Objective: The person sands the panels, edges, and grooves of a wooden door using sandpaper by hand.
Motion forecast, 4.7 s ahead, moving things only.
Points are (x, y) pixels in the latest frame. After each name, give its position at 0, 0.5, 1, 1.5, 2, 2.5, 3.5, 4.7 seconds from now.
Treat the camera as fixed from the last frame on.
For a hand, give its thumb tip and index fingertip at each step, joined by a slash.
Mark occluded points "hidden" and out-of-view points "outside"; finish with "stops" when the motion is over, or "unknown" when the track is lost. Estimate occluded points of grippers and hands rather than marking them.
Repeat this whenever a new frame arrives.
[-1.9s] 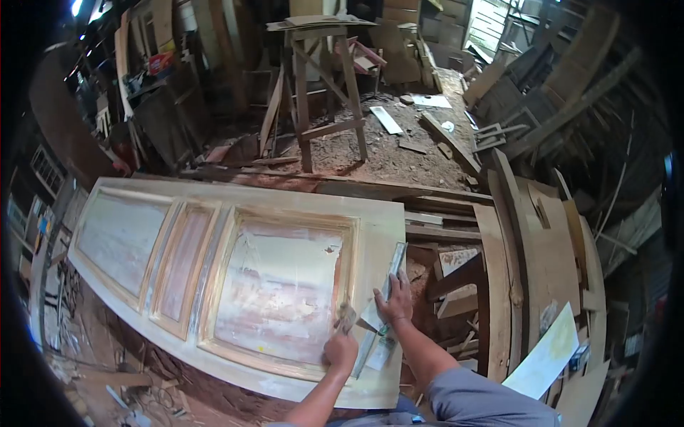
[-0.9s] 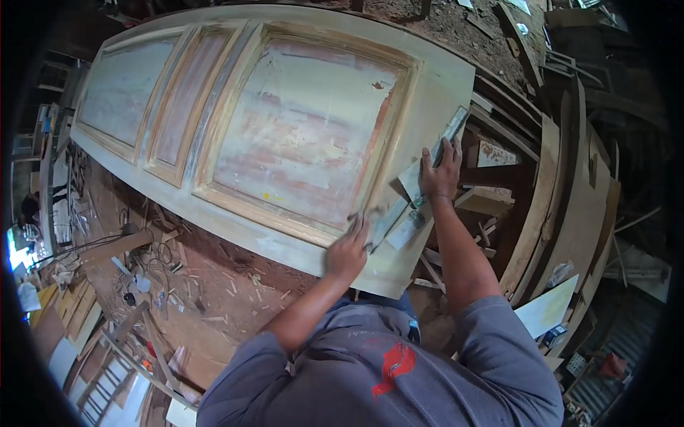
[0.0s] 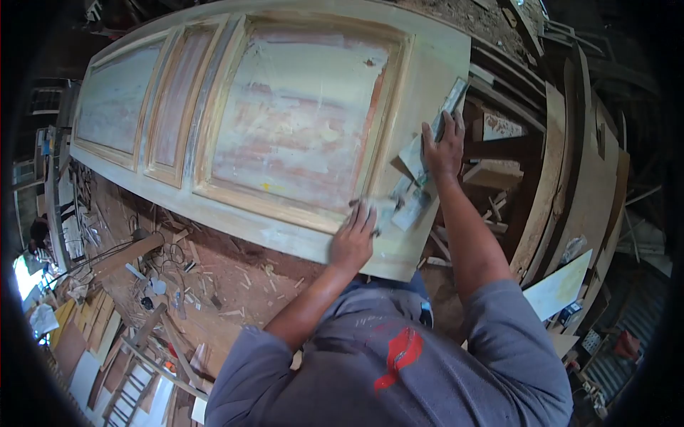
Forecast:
folded worn sandpaper: (369, 212) (375, 188) (379, 176) (374, 187) (366, 214) (374, 215) (375, 180) (375, 189)
left hand: (368, 229)/(373, 203) (378, 210)/(378, 186) (381, 196)/(382, 173) (379, 208)/(379, 183) (367, 234)/(372, 210) (369, 236)/(373, 211) (376, 204)/(379, 179) (373, 214)/(379, 190)

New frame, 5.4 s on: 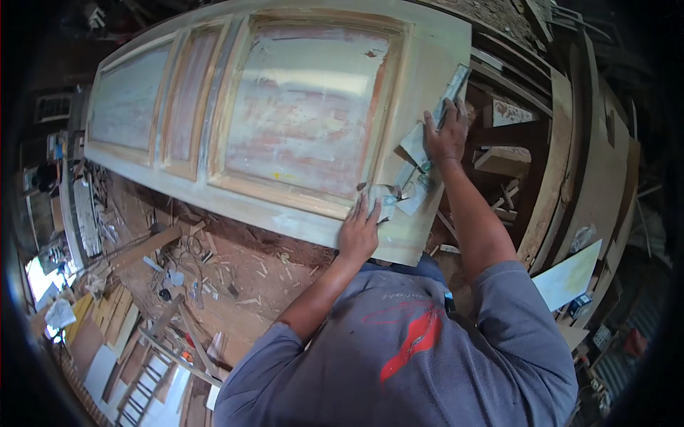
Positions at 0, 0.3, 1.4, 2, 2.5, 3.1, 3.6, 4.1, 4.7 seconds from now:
folded worn sandpaper: (375, 199) (338, 191) (397, 197) (386, 215) (371, 195) (394, 102) (411, 31) (417, 24) (417, 36)
left hand: (375, 220)/(378, 200) (346, 196)/(344, 204) (366, 229)/(351, 211) (354, 227)/(350, 209) (330, 177)/(335, 164) (346, 172)/(349, 155) stops
right hand: (427, 114)/(449, 99) (428, 114)/(451, 98) (390, 199)/(397, 181) (387, 220)/(391, 201) (374, 204)/(377, 190) (395, 104)/(397, 98) (411, 33)/(414, 29) (414, 29)/(417, 25) (411, 45)/(416, 37)

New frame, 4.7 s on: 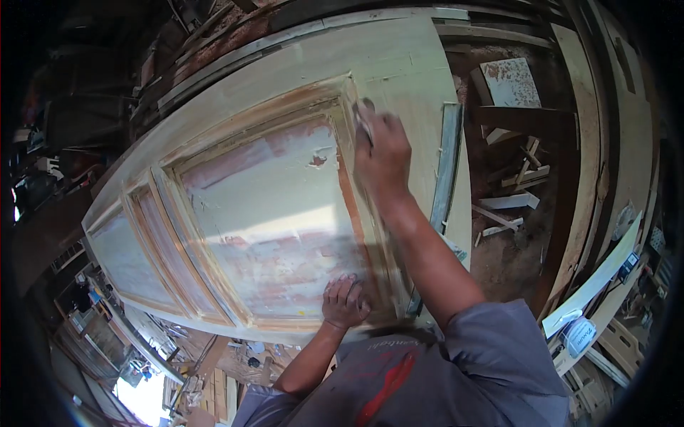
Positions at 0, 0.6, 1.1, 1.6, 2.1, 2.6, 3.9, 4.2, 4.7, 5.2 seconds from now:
folded worn sandpaper: (363, 118) (356, 102) (353, 91) (360, 113) (365, 175) (392, 265) (412, 284) stops
left hand: (366, 296)/(361, 282) (366, 296)/(361, 283) (365, 297)/(360, 282) (365, 295)/(359, 281) (370, 303)/(364, 290) (380, 311)/(363, 297) (330, 367)/(312, 354) (311, 369)/(288, 353) (315, 332)/(292, 322) (313, 329)/(294, 321)
right hand: (363, 126)/(362, 109) (355, 107)/(356, 86) (355, 99)/(355, 82) (358, 126)/(357, 105) (386, 215)/(381, 202) (412, 314)/(414, 303) (341, 348)/(339, 340) (295, 403)/(283, 379) (395, 346)/(404, 333) (391, 335)/(402, 324)

